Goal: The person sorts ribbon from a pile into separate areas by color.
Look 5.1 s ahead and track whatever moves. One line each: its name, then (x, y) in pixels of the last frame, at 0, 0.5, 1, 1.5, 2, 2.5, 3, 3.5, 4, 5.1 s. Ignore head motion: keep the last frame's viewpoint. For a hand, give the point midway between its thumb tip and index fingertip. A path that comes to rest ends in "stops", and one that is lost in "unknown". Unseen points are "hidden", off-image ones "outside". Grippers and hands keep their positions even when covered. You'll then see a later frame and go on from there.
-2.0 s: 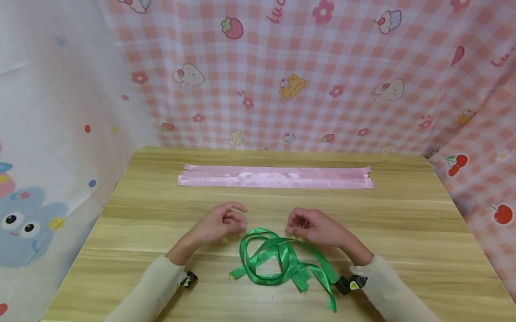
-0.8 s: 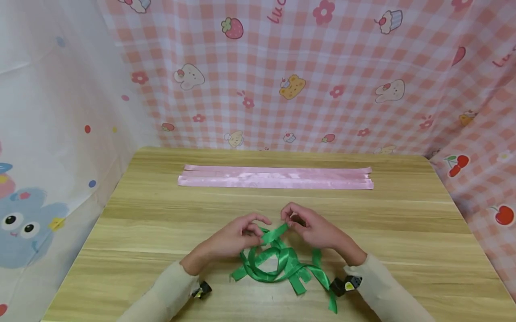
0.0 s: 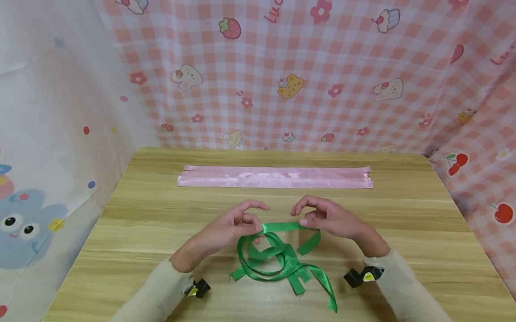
green satin ribbon: (269, 228) (270, 214) (279, 202) (278, 205) stops
left hand: (265, 215) (253, 201) (225, 190) (200, 195) (187, 195) (182, 198) stops
right hand: (295, 217) (316, 207) (345, 197) (358, 199) (364, 203) (369, 204) (369, 207) (366, 207) (366, 205) (368, 201)

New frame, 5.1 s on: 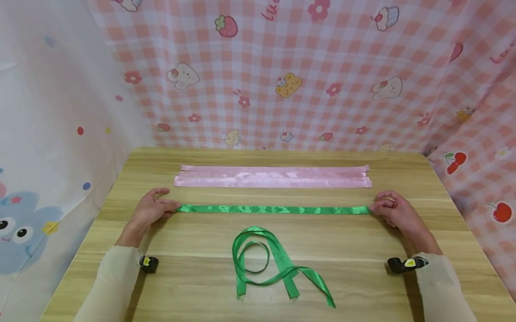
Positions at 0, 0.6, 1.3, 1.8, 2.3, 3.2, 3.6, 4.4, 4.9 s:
green satin ribbon: (235, 250) (235, 250) (235, 250) (238, 241) (241, 233) (258, 229) (258, 221) (265, 218) (267, 217)
left hand: (177, 195) (194, 196) (241, 224) (241, 221) (246, 212) (251, 216) (232, 206) (198, 210) (189, 208)
right hand: (367, 200) (348, 195) (280, 221) (265, 226) (263, 215) (285, 209) (306, 206) (334, 209) (341, 210)

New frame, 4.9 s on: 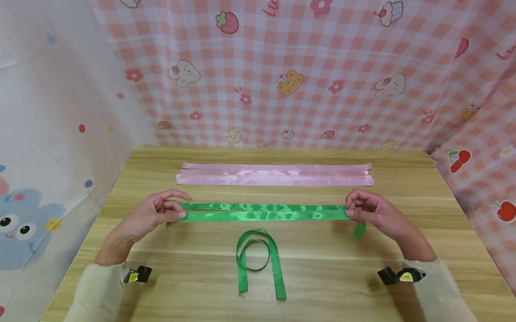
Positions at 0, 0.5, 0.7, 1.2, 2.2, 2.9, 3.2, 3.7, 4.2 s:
left hand: (190, 206) (182, 204) (180, 203) (175, 204) (171, 206) (175, 204) (175, 202) (173, 200) (197, 205)
right hand: (342, 209) (350, 209) (353, 211) (358, 213) (370, 212) (368, 209) (368, 208) (368, 208) (338, 210)

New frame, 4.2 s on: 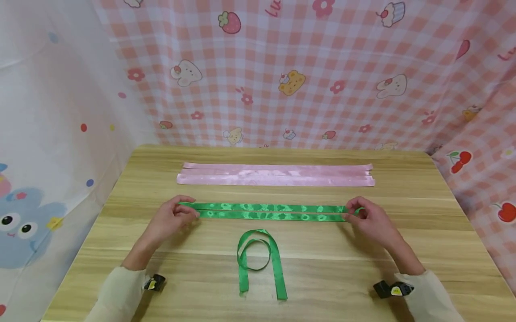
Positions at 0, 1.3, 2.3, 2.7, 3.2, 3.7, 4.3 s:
green satin ribbon: (258, 234) (252, 227) (254, 227) (262, 221) (267, 219) (269, 221) (271, 221)
left hand: (198, 205) (243, 218) (243, 217) (227, 211) (207, 207) (194, 208) (185, 206)
right hand: (339, 210) (273, 226) (284, 216) (307, 212) (324, 214) (336, 215) (350, 217)

